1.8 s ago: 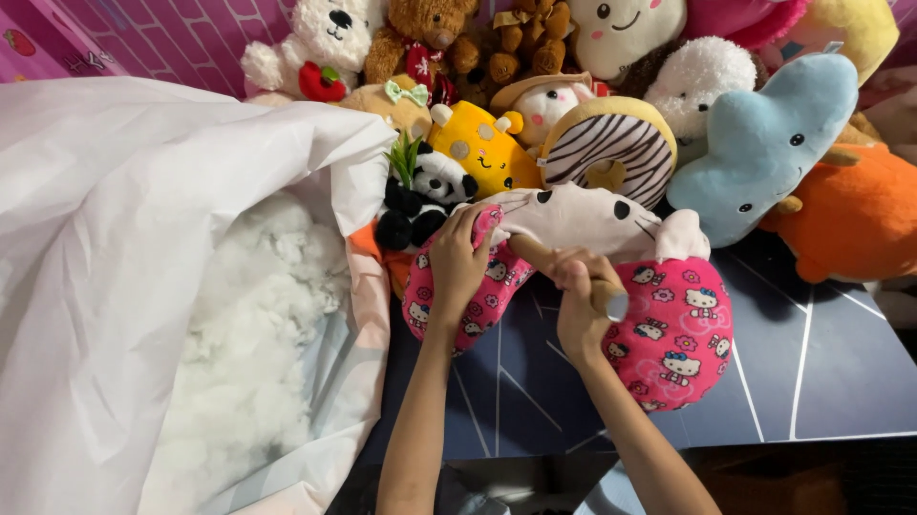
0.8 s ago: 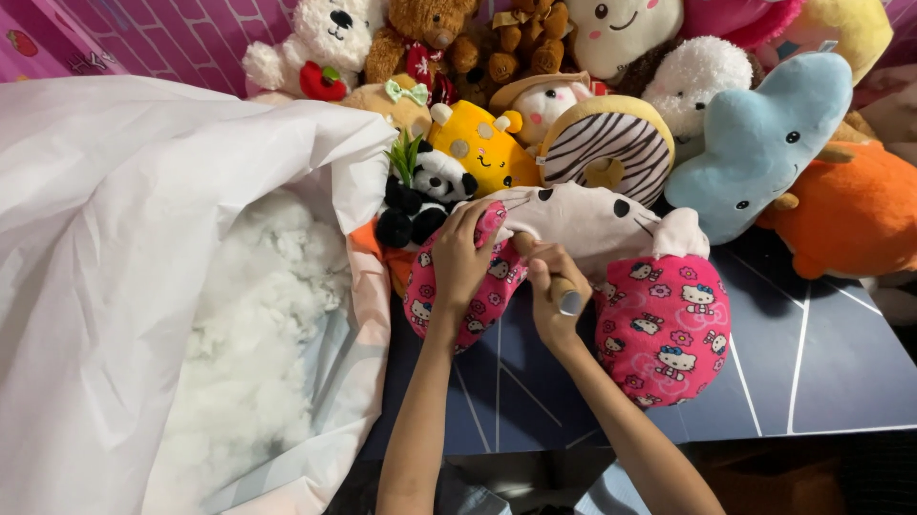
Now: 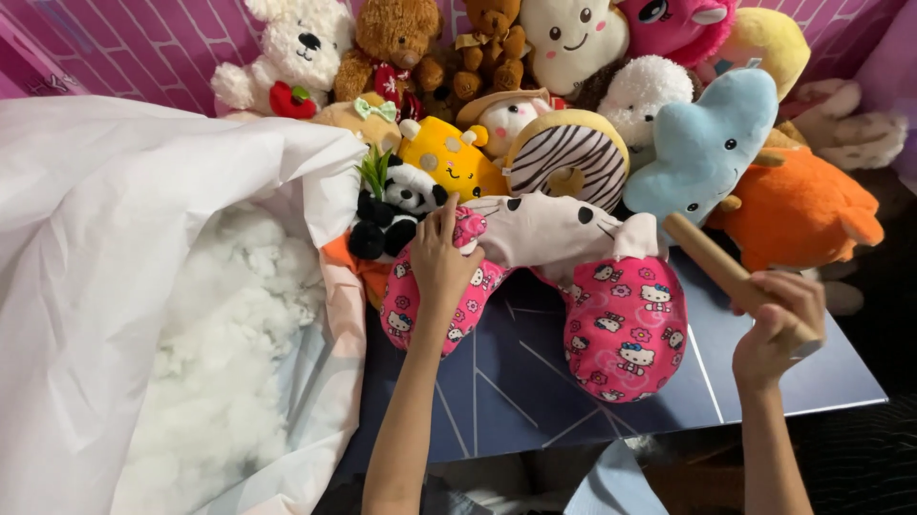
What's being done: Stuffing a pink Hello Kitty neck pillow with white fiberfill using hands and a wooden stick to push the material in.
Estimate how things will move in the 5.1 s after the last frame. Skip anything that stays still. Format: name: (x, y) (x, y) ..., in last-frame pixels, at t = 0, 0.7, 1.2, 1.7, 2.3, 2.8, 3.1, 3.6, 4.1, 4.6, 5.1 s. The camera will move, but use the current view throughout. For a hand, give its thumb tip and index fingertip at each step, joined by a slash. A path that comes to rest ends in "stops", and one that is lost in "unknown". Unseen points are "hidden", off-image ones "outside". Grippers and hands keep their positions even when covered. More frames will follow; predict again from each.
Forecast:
pink Hello Kitty neck pillow: (542, 236) (558, 248) (490, 276) (490, 276) (490, 276) (490, 276) (490, 276) (490, 276) (522, 253) (546, 251) (559, 258)
wooden stick: (742, 285) hidden hidden hidden hidden hidden hidden hidden hidden (660, 262) (660, 262)
clump of white fiberfill: hidden hidden hidden hidden (286, 303) (284, 286) (314, 272) (487, 197) (573, 217) (601, 191) (568, 208)
left hand: (474, 243)/(454, 196) (465, 241)/(440, 193) (317, 280)/(314, 273) (228, 365)/(220, 324) (260, 370)/(236, 327) (268, 360)/(245, 301) (275, 357)/(252, 300) (319, 324)/(290, 289) (477, 292)/(443, 218) (474, 297)/(451, 230) (542, 246)/(544, 239)
right hand: (771, 310)/(754, 281) (682, 338)/(665, 307) (721, 257)/(706, 238) (325, 324)/(290, 300) (311, 299)/(308, 297) (327, 276)/(303, 262) (368, 270)/(338, 246) (546, 234)/(525, 188) (606, 267)/(590, 235) (638, 241)/(627, 221) (616, 257)/(598, 239)

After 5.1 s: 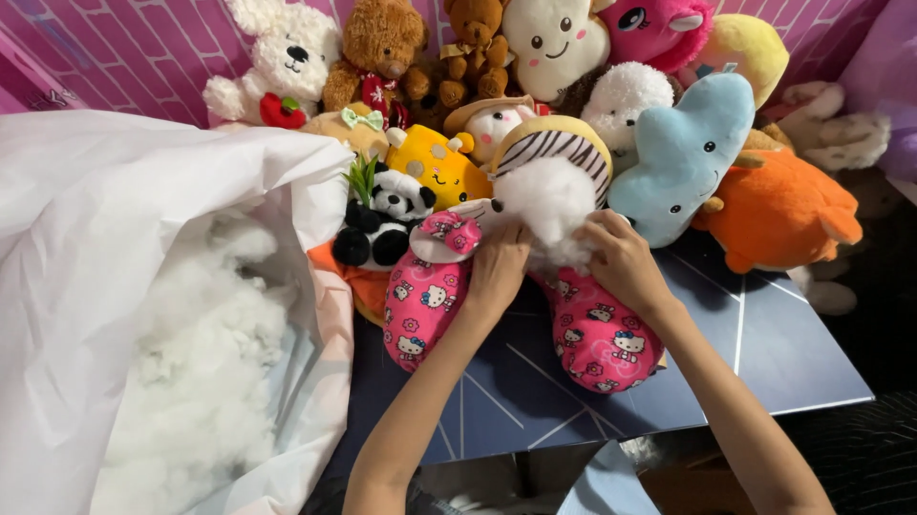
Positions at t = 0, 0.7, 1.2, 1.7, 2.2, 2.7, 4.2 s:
pink Hello Kitty neck pillow: (533, 255) (513, 255) (515, 248) (530, 248) (526, 242) stops
clump of white fiberfill: (547, 207) (532, 245) (541, 261) (538, 279) (535, 274) (534, 256) (542, 265)
left hand: (524, 246)/(525, 238) (514, 240)/(514, 222) (518, 255)/(525, 226) (538, 271)/(525, 222) (516, 253)/(518, 212) (531, 274)/(533, 214) (508, 260)/(532, 221)
right hand: (595, 254)/(576, 236) (542, 280)/(549, 272) (560, 280)/(554, 239) (560, 255)/(566, 261) (547, 258)/(547, 252) (566, 235)/(559, 223) (580, 251)/(583, 224)

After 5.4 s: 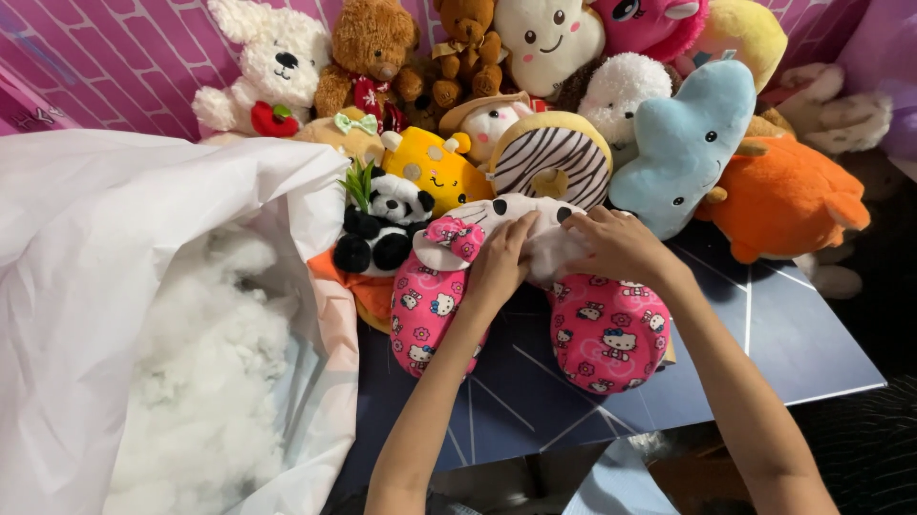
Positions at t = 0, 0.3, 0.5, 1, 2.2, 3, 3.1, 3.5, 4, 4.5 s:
wooden stick: (669, 348) (669, 348) (669, 348) (669, 348) (630, 265) (607, 269) (627, 274) (609, 296) (583, 281) (651, 287)
left hand: (524, 262)/(536, 214) (524, 244)/(534, 227) (523, 254)/(537, 221) (556, 261)/(547, 230) (529, 253)/(533, 242) (537, 253)/(530, 238) (536, 259)/(528, 241) (533, 264)/(533, 249) (541, 262)/(537, 255) (527, 270)/(530, 247)
right hand: (562, 267)/(567, 228) (572, 250)/(559, 229) (578, 237)/(574, 225) (672, 305)/(682, 288) (623, 262)/(654, 245) (595, 283)/(587, 270) (630, 288)/(622, 278) (617, 312)/(609, 305) (571, 290)/(564, 281) (684, 299)/(665, 290)

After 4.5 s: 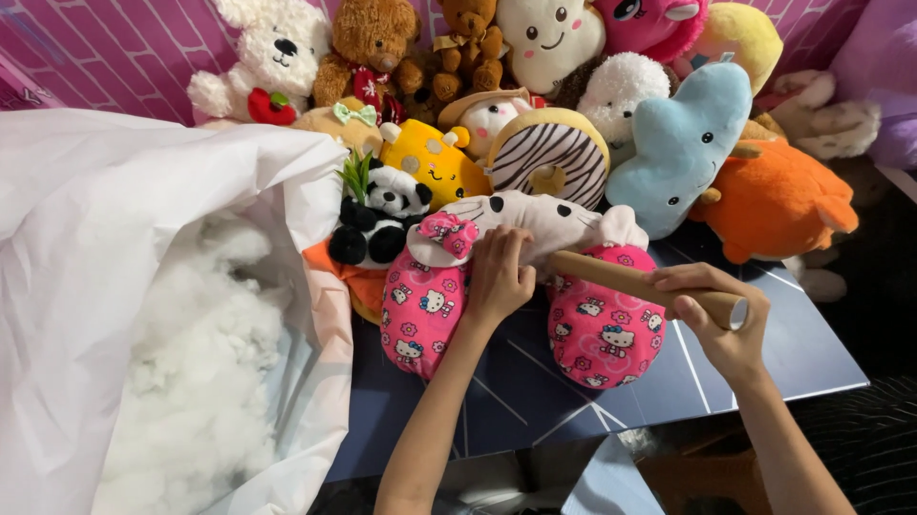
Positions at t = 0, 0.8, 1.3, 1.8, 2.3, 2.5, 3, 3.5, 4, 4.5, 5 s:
wooden stick: (645, 286) (583, 275) (562, 271) (588, 288) (582, 292) (568, 276) (626, 287) (609, 288) (631, 279) (644, 284) (640, 287)
left hand: (521, 268)/(526, 244) (516, 249)/(519, 247) (527, 264)/(523, 257) (519, 262)/(515, 249) (526, 260)/(527, 254) (529, 261)/(528, 254) (533, 262)/(520, 244) (551, 248)/(548, 244) (548, 249)/(549, 240) (531, 258)/(552, 241) (548, 243)/(548, 234)
right hand: (677, 299)/(658, 289) (582, 285)/(578, 279) (543, 273)/(541, 267) (589, 296)/(587, 293) (574, 307)/(569, 302) (553, 286)/(547, 279) (640, 303)/(633, 293) (601, 306)/(601, 300) (628, 294)/(623, 290) (651, 304)/(646, 295) (649, 306)/(642, 300)

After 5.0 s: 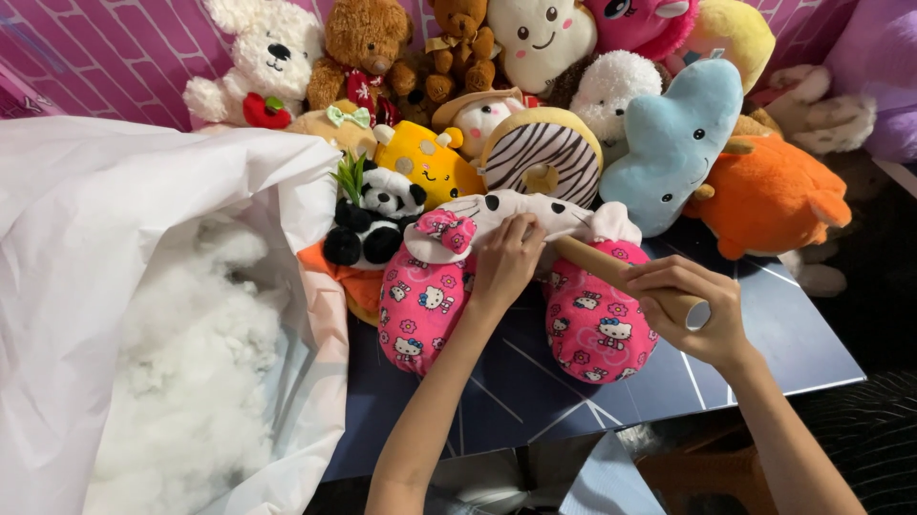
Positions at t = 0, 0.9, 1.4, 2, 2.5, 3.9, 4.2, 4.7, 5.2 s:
wooden stick: (628, 279) (614, 292) (591, 284) (620, 266) (568, 255) (556, 266) (552, 273) (582, 264) (603, 243)
left hand: (541, 238)/(540, 230) (535, 244)/(527, 239) (532, 240)/(529, 237) (532, 245)/(532, 242) (536, 248)/(540, 238) (533, 244)/(536, 235) (533, 243)/(534, 232) (532, 244)/(533, 239) (538, 249)/(534, 248)
right hand: (638, 297)/(631, 292) (619, 317)/(610, 314) (588, 305)/(577, 299) (632, 275)/(624, 262) (544, 256)/(549, 249) (541, 265)/(538, 258) (533, 273)/(529, 264) (578, 264)/(574, 258) (585, 226)/(591, 230)

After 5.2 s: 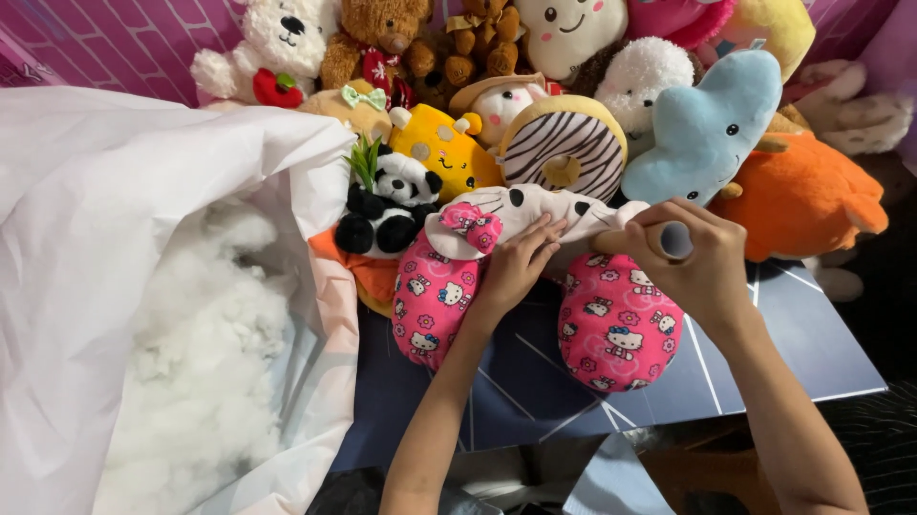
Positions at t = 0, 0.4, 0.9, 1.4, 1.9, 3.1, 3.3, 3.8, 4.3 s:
wooden stick: (642, 242) (635, 231) (606, 240) (595, 235) (753, 233) (690, 357) stops
left hand: (564, 244)/(559, 242) (564, 244)/(560, 244) (567, 244)/(560, 245) (565, 243)/(560, 243) (541, 247)/(554, 232) (380, 251)/(401, 236) (343, 257)/(367, 235) (345, 325)/(301, 284) (280, 441)/(215, 395)
right hand: (623, 223)/(629, 227) (616, 213)/(624, 217) (584, 235)/(588, 232) (572, 234)/(580, 231) (774, 238)/(767, 227) (709, 342)/(718, 295) (724, 343)/(735, 297) (737, 346)/(744, 264) (328, 330)/(293, 295)

